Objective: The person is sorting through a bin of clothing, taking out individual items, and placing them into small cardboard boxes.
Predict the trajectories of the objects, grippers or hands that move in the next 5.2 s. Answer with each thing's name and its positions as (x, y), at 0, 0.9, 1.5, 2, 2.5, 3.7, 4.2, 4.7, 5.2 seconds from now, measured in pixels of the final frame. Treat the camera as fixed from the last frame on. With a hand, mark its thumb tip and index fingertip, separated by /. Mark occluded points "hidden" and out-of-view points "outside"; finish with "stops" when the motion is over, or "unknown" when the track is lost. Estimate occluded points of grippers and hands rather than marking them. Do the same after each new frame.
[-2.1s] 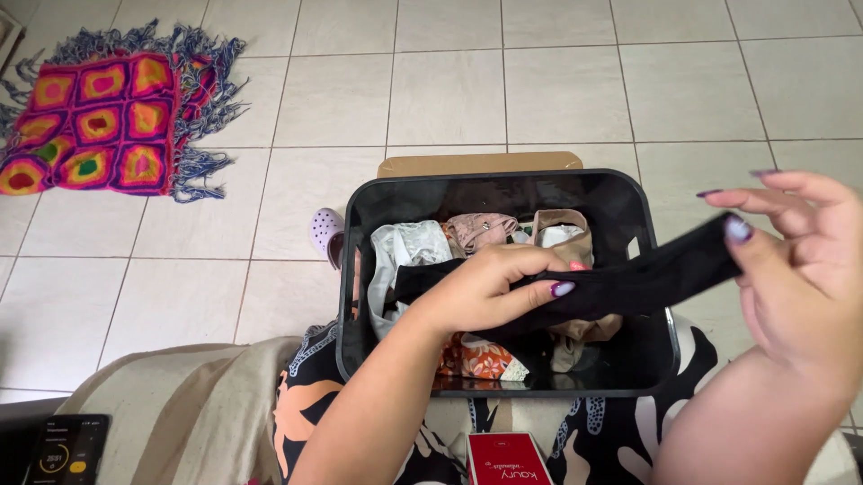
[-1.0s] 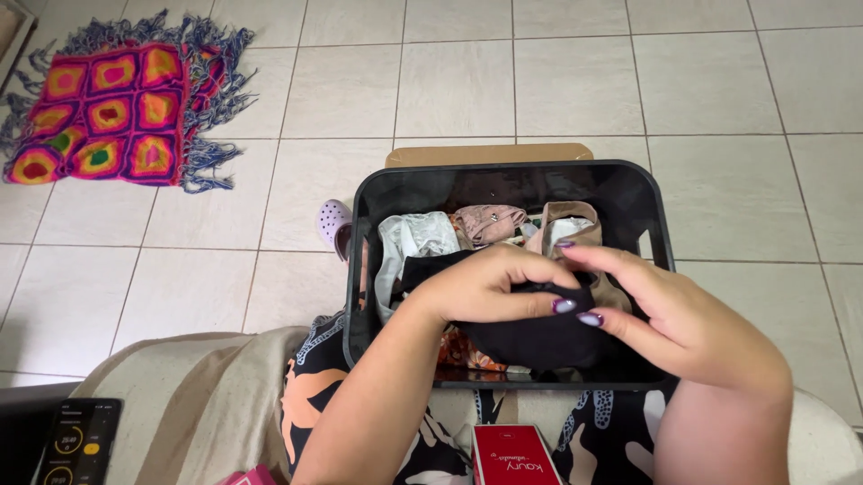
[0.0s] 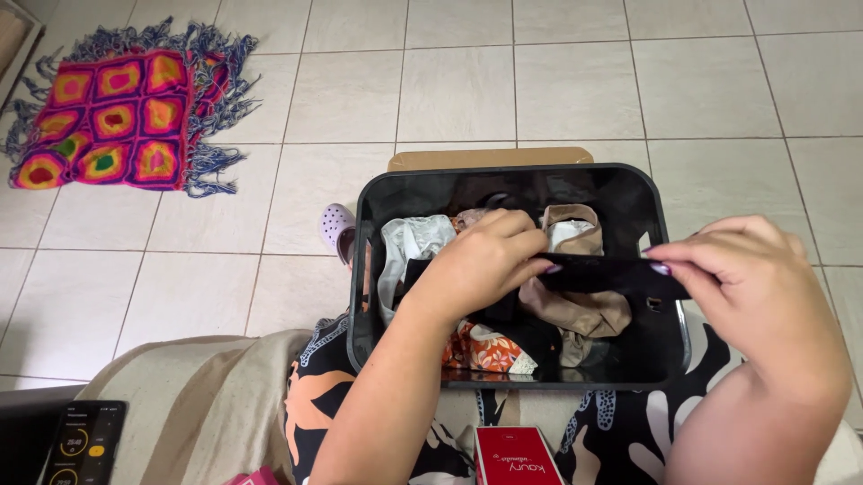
black underwear: (604, 275) (592, 336) (598, 329) (577, 295) (586, 273) (567, 301) (582, 300) (581, 280) (582, 289)
left hand: (548, 264)/(534, 254) (564, 344)/(509, 318) (571, 307)/(564, 300) (560, 270)/(546, 268) (544, 241)/(535, 196) (560, 268)/(558, 240) (573, 287)/(558, 261) (555, 274)/(549, 216) (564, 273)/(567, 237)
right hand: (673, 268)/(652, 257) (585, 322)/(582, 289) (632, 326)/(664, 339) (619, 292)/(622, 275) (621, 248)/(621, 232) (603, 278)/(608, 270) (602, 279)/(634, 269) (593, 274)/(597, 235) (595, 268)/(597, 247)

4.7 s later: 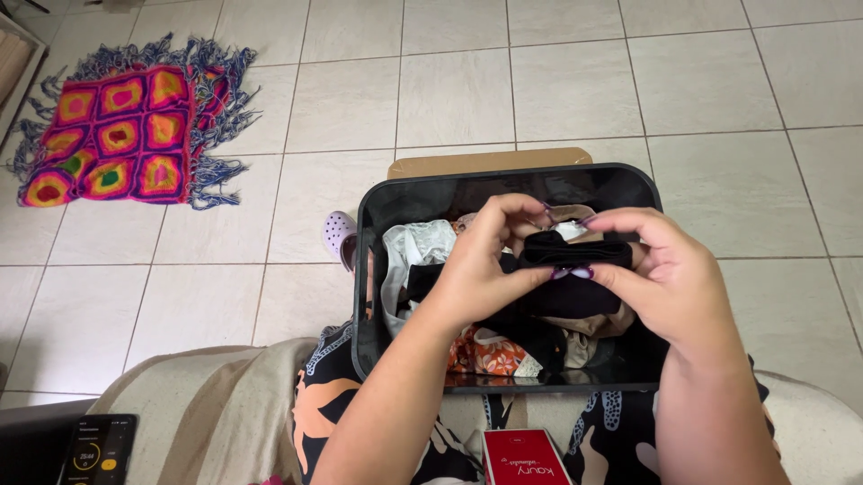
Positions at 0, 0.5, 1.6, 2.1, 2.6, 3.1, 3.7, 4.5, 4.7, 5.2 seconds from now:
black underwear: (577, 276) (578, 285) (573, 268) (572, 266) (564, 214) (547, 241) (527, 260) (560, 430) (572, 451) (686, 455)
red Kaury box with window: (525, 459) (525, 459) (525, 459) (525, 459) (525, 459) (525, 459) (525, 459) (525, 459) (525, 459) outside
left hand: (551, 271)/(542, 213) (560, 270)/(561, 234) (526, 242)/(555, 241) (548, 257)/(544, 229) (541, 241)/(547, 195) (552, 256)/(545, 186) (546, 254)/(549, 216) (533, 449)/(527, 421) outside outside
right hand: (589, 270)/(591, 231) (591, 264)/(592, 243) (594, 256)/(610, 236) (598, 256)/(603, 222) (596, 232)/(606, 221) (568, 262)/(578, 248) (554, 282)/(559, 237) (589, 431)/(571, 410) (628, 474)/(610, 441) outside/(708, 462)

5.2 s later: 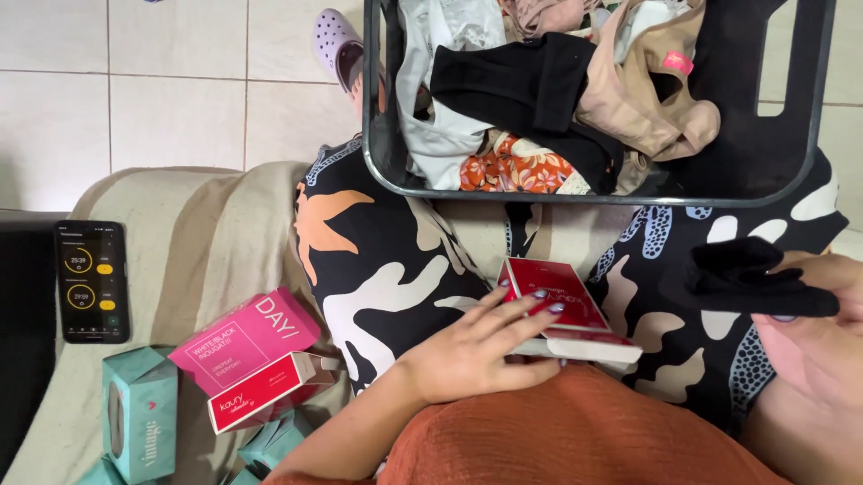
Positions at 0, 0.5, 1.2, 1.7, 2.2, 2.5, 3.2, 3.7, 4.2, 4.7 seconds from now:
black underwear: (752, 280) (712, 265) (559, 248) (544, 241) (564, 266) (569, 282) (568, 296) (571, 302) (565, 312) (574, 304)
red Kaury box with window: (560, 313) (577, 253) (557, 247) (553, 243) (559, 272) (562, 284) (560, 294) (562, 299) (558, 309) (556, 293)
left hand: (534, 358)/(558, 364) (549, 284)/(553, 232) (550, 276)/(551, 218) (537, 261)/(549, 218) (530, 258)/(540, 213) (537, 268)/(550, 223) (540, 278)/(556, 232) (542, 281)/(557, 236) (542, 285)/(557, 237) (499, 306)/(511, 268)
right hand: (779, 315)/(782, 287) (755, 296)/(765, 267) (594, 255)/(585, 243) (575, 253)/(572, 256) (593, 257)/(572, 236) (588, 261)/(562, 246) (586, 273)/(568, 263) (581, 279)/(568, 277) (577, 283)/(589, 291) (624, 293)/(599, 271)

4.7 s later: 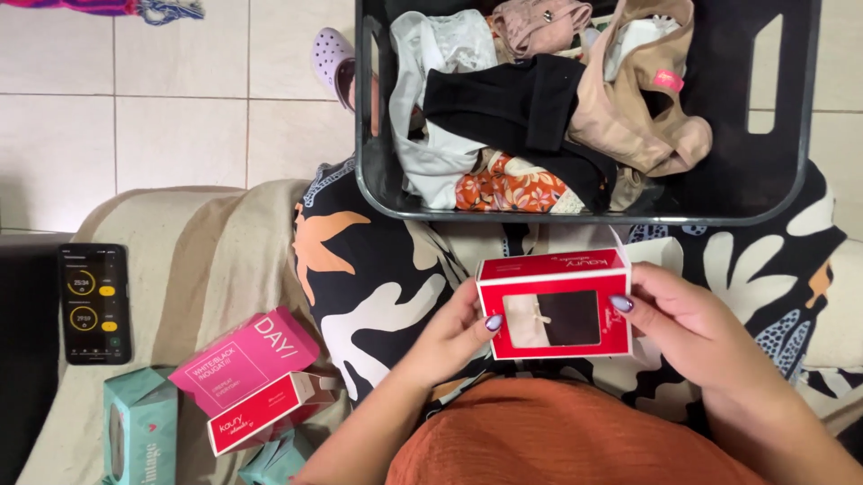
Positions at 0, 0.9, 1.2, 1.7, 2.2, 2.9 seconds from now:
red Kaury box with window: (554, 307) (557, 305) (559, 308) (563, 297) (563, 301) (565, 287)
left hand: (497, 322)/(509, 282) (493, 308)/(505, 264) (494, 311)/(507, 269) (497, 310)/(505, 263) (495, 313)/(506, 264) (520, 324)/(522, 274)
right hand: (623, 306)/(596, 284) (630, 323)/(597, 304) (631, 330)/(600, 326) (620, 345)/(584, 299) (621, 335)/(586, 312) (623, 313)/(594, 284)

